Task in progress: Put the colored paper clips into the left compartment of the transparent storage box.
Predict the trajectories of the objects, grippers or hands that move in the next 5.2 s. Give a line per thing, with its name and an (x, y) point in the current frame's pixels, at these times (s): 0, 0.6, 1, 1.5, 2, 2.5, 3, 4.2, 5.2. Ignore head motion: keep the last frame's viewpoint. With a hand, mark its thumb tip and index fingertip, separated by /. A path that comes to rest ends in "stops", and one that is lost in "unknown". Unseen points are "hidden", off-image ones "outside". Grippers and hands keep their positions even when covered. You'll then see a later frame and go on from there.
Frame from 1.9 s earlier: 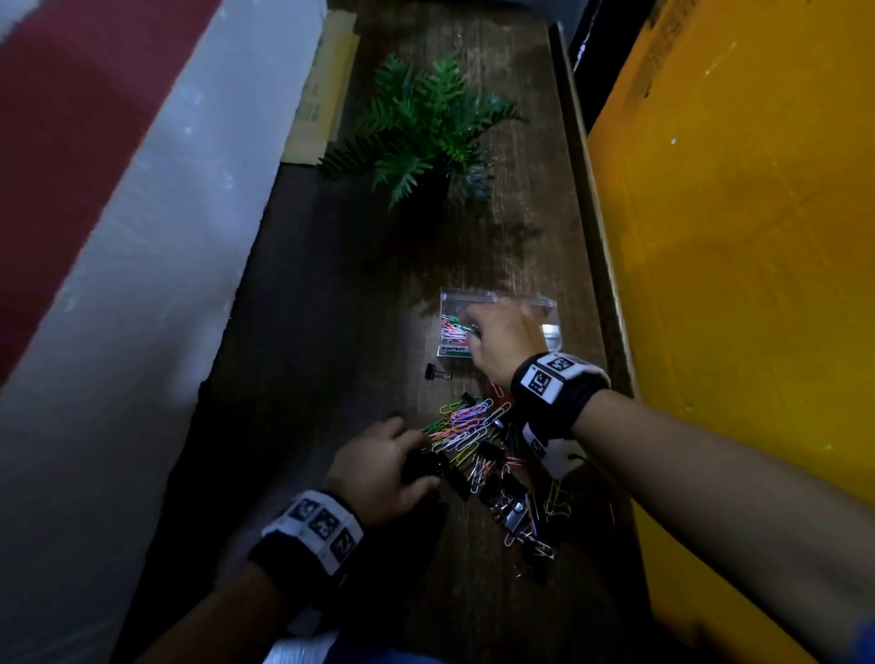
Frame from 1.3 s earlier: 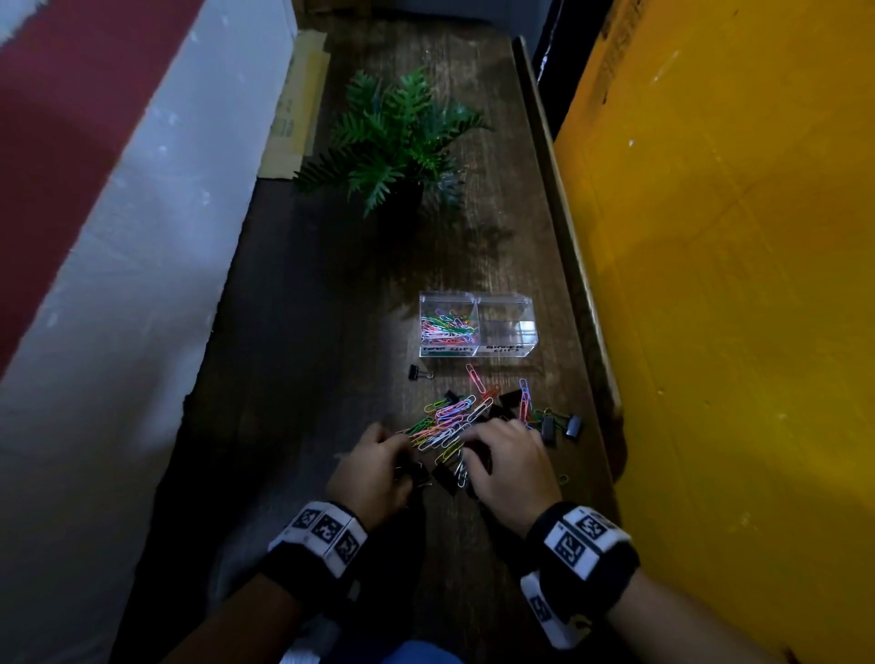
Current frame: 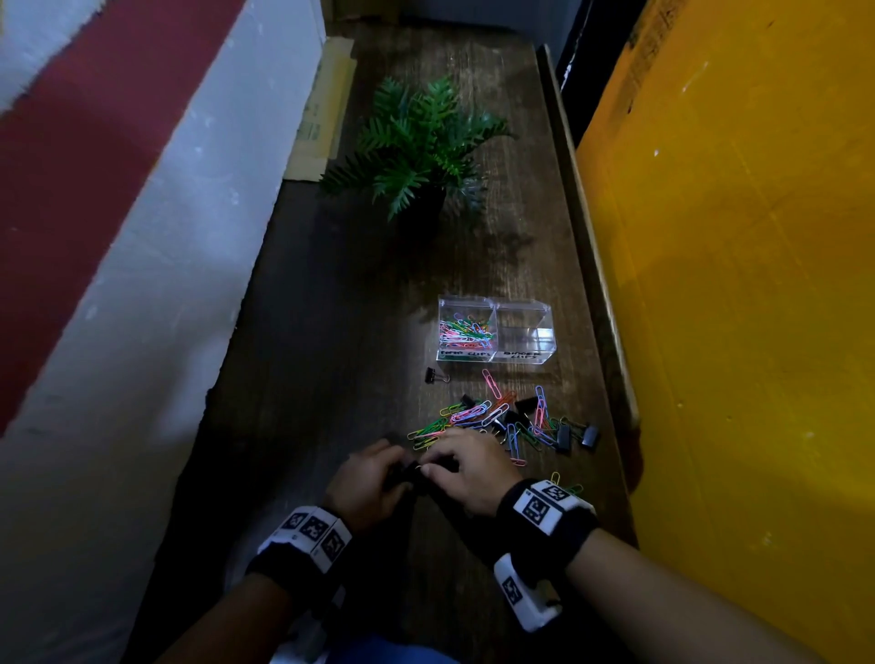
yellow paper clip: hidden (363, 475) (389, 435) hidden hidden hidden (440, 357) (470, 314) (470, 314)
blue and pink paper clips: hidden hidden (467, 412) (467, 412) (462, 415) (464, 413) (501, 394) (457, 335) (459, 336)
green paper clip: hidden hidden hidden hidden hidden hidden (422, 413) hidden (408, 440)
left hand: (417, 487)/(414, 464) (348, 461)/(356, 453) (370, 427)/(378, 416) (424, 437)/(430, 425) (434, 434)/(432, 419) (437, 434)/(434, 430) (441, 337)/(435, 342) (429, 409)/(438, 398) (402, 444)/(397, 437)
right hand: (422, 467)/(420, 464) (422, 464)/(419, 468) (436, 459)/(439, 460) (460, 439)/(468, 435) (469, 418)/(471, 417) (471, 416)/(474, 415) (504, 404)/(505, 406) (477, 337)/(465, 329) (541, 471)/(548, 483)

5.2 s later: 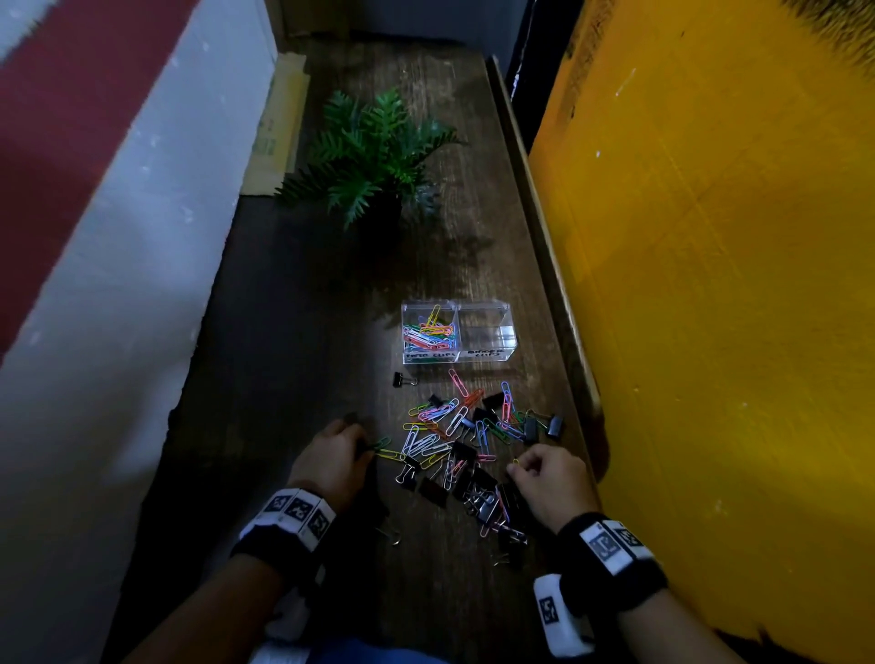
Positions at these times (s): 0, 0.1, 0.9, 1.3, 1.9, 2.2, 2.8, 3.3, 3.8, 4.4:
green paper clip: (377, 445) (378, 446) (368, 405) (392, 372) (427, 326) hidden hidden hidden hidden hidden
yellow paper clip: (515, 463) (520, 461) (552, 450) (535, 436) (440, 296) (426, 329) (426, 329) hidden hidden hidden
yellow paper clip: hidden hidden hidden hidden hidden (431, 458) (431, 458) (414, 485) (412, 490) (424, 501)
left hand: (372, 449)/(367, 443) (372, 449)/(367, 445) (365, 415)/(367, 403) (434, 320)/(421, 322) (380, 380)/(378, 372) (386, 434)/(384, 428) (384, 444)/(376, 441) (406, 464)/(399, 452) (391, 454)/(386, 451) (407, 435)/(408, 435)
right hand: (509, 464)/(517, 475) (512, 461)/(520, 469) (549, 459)/(544, 446) (534, 445)/(529, 430) (438, 313)/(431, 296) (433, 336)/(416, 310) (421, 527)/(408, 493) (437, 509)/(424, 484) (433, 513)/(435, 500) (438, 498)/(432, 481)

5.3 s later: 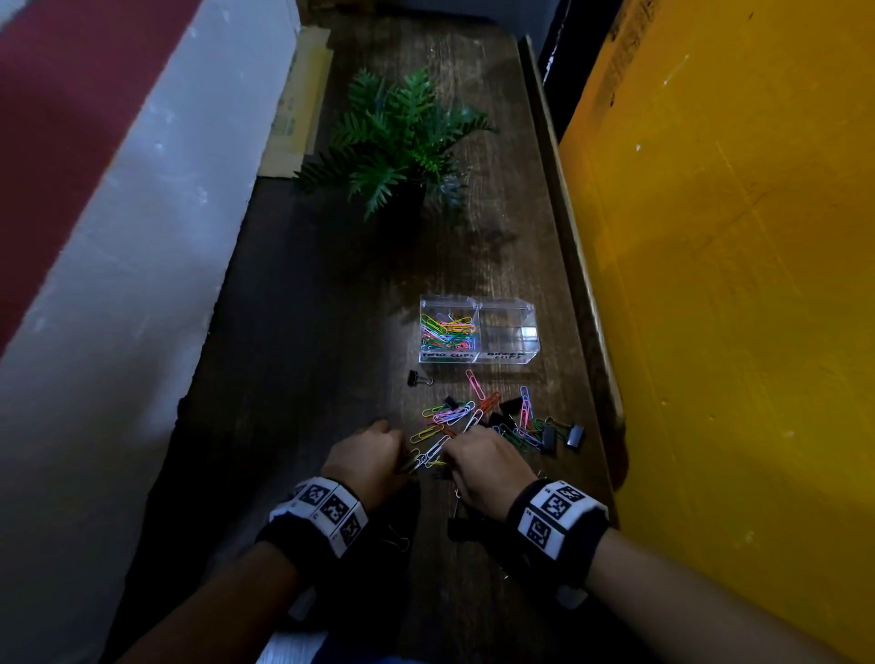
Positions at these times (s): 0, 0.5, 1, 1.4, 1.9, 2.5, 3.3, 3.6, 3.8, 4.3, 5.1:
yellow paper clip: (413, 453) (416, 454) (441, 361) (461, 285) hidden hidden hidden hidden hidden hidden hidden
yellow paper clip: (435, 464) (451, 363) (451, 327) (445, 325) hidden hidden hidden hidden hidden hidden hidden
white paper clips: (432, 453) (432, 453) (432, 453) (432, 453) (432, 453) (438, 491) hidden hidden hidden (433, 494) (442, 322)
yellow paper clip: (425, 434) (425, 434) (425, 434) (425, 434) (425, 434) (412, 447) hidden hidden hidden hidden hidden
left hand: (420, 470)/(402, 449) (409, 453)/(398, 451) (433, 321)/(426, 317) (451, 293)/(450, 290) (453, 312)/(445, 313) (403, 465)/(400, 465) (446, 432)/(449, 430) (460, 427)/(467, 420) (454, 427)/(449, 424) (446, 367)/(439, 375) (439, 432)/(448, 403)
right hand: (463, 467)/(456, 469) (461, 371)/(457, 366) (471, 350)/(458, 338) (473, 337)/(462, 332) (475, 407)/(466, 395) (450, 504)/(448, 488) (437, 492)/(450, 507) (444, 512)/(451, 523) (446, 514)/(451, 524) (439, 497)/(443, 498) (450, 315)/(445, 309)

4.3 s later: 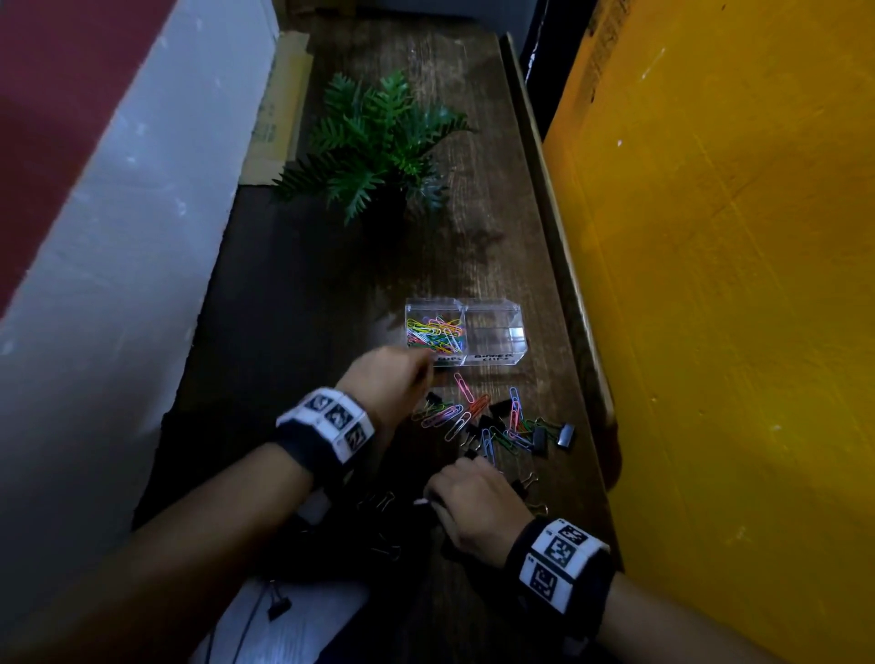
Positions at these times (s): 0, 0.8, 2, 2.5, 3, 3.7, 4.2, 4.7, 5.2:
white paper clips: (422, 501) (428, 326) (430, 324) (430, 324) hidden hidden hidden hidden hidden
light green paper clip: hidden hidden (434, 428) (409, 415) (440, 328) hidden hidden hidden hidden
pink paper clip: (463, 387) (463, 387) (456, 392) (453, 394) (443, 363) (427, 317) (434, 323) stops
purple and pink paper clips: (442, 416) (442, 416) (442, 416) (442, 416) (442, 416) (442, 416) (429, 436) (410, 427) (425, 377)
left hand: (431, 372)/(425, 380) (429, 437)/(437, 407) (429, 433)/(423, 425) (404, 425)/(403, 418) (426, 320)/(436, 319) (421, 371)/(422, 366) (424, 436)/(420, 431) (406, 434)/(405, 432) (408, 386)/(413, 376)
right hand: (428, 505)/(433, 504) (435, 319)/(430, 313) (468, 395)/(457, 390) (470, 392)/(459, 385) (465, 400)/(457, 395) (430, 316)/(422, 306) (482, 405)/(471, 396) (483, 414)/(479, 411) (499, 389)/(497, 394)

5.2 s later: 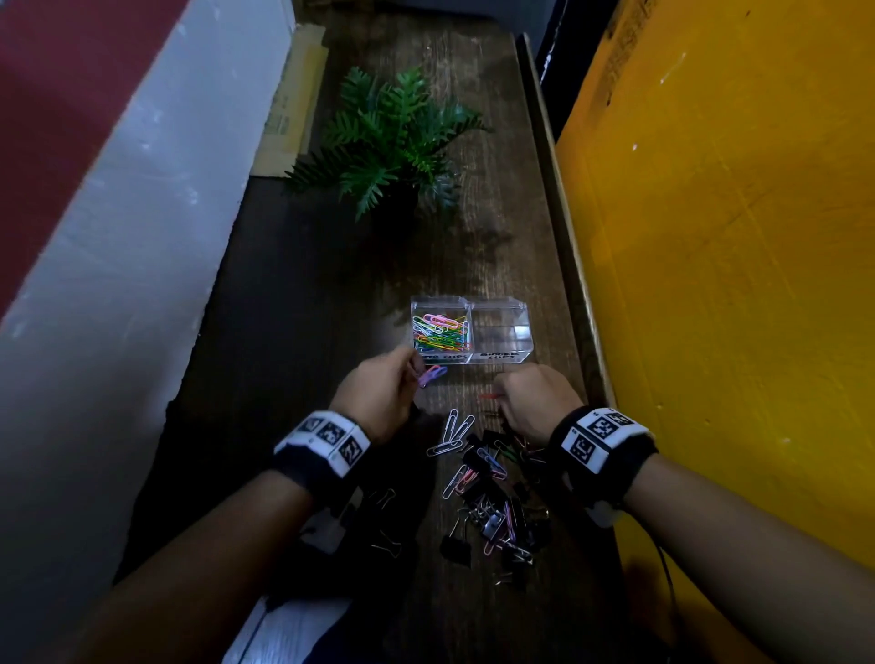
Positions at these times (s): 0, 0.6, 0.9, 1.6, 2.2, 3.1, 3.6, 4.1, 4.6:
purple and pink paper clips: (432, 375) (436, 352) (438, 342) hidden hidden hidden hidden hidden hidden
orange-red paper clips: (494, 397) (477, 317) (468, 319) (447, 323) stops
white paper clip: (443, 448) (443, 448) (443, 448) (439, 454) (453, 413) (436, 387) (452, 327) hidden hidden
pair of white paper clips: (458, 426) (458, 426) (458, 426) (453, 427) hidden hidden (474, 308) (435, 323) (433, 330)
left hand: (414, 384)/(420, 374) (443, 345)/(449, 342) (437, 382)/(440, 379) (435, 449)/(425, 443) (458, 417)/(442, 407) (429, 393)/(430, 389) (445, 341)/(449, 336) (438, 361)/(442, 346) (451, 496)/(465, 479)
right hand: (504, 390)/(502, 395) (482, 321)/(483, 320) (448, 321)/(441, 317) (465, 426)/(456, 417) (475, 416)/(472, 413) (462, 345)/(455, 340) (485, 316)/(480, 311) (449, 322)/(441, 318) (531, 481)/(527, 452)

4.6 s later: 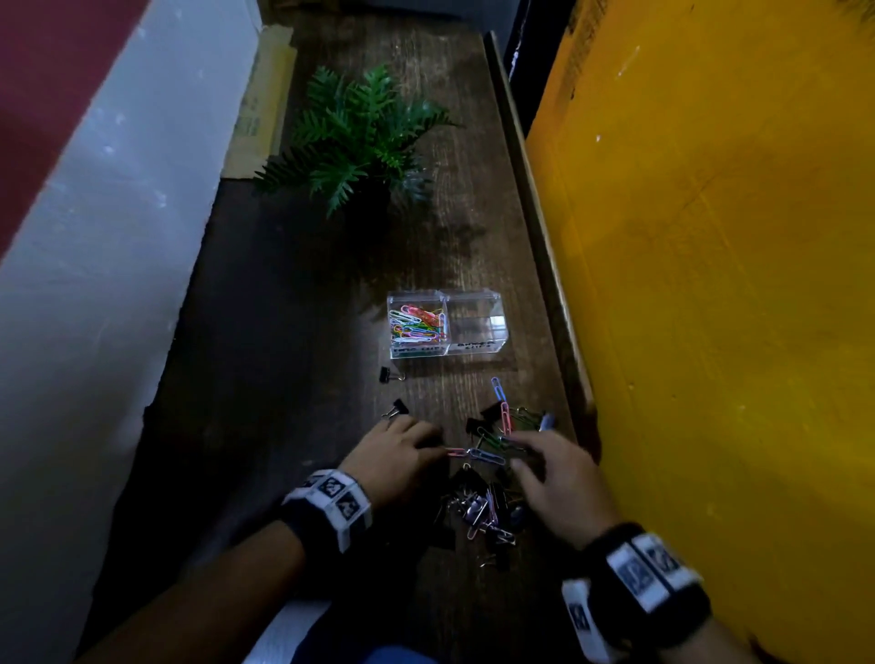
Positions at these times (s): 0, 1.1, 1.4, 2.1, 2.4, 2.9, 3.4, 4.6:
blue and pink paper clips: (491, 504) (491, 504) (454, 494) (463, 491) (464, 487) (464, 464) (424, 321) hidden
white paper clip: hidden hidden hidden (400, 470) (400, 470) (400, 470) (400, 470) (391, 441)
left hand: (433, 483)/(447, 466) (413, 452)/(409, 446) (386, 457)/(380, 452) (387, 454)/(398, 446) (384, 448)/(386, 437) (413, 313)/(422, 311) (386, 394)/(394, 386) (389, 437)/(380, 437)
right hand: (509, 463)/(504, 435) (475, 520)/(488, 486) (445, 479)/(464, 486) (467, 477)/(468, 478) (473, 482)/(465, 472) (476, 472)/(467, 456) (437, 335)/(427, 329) (442, 493)/(446, 497)

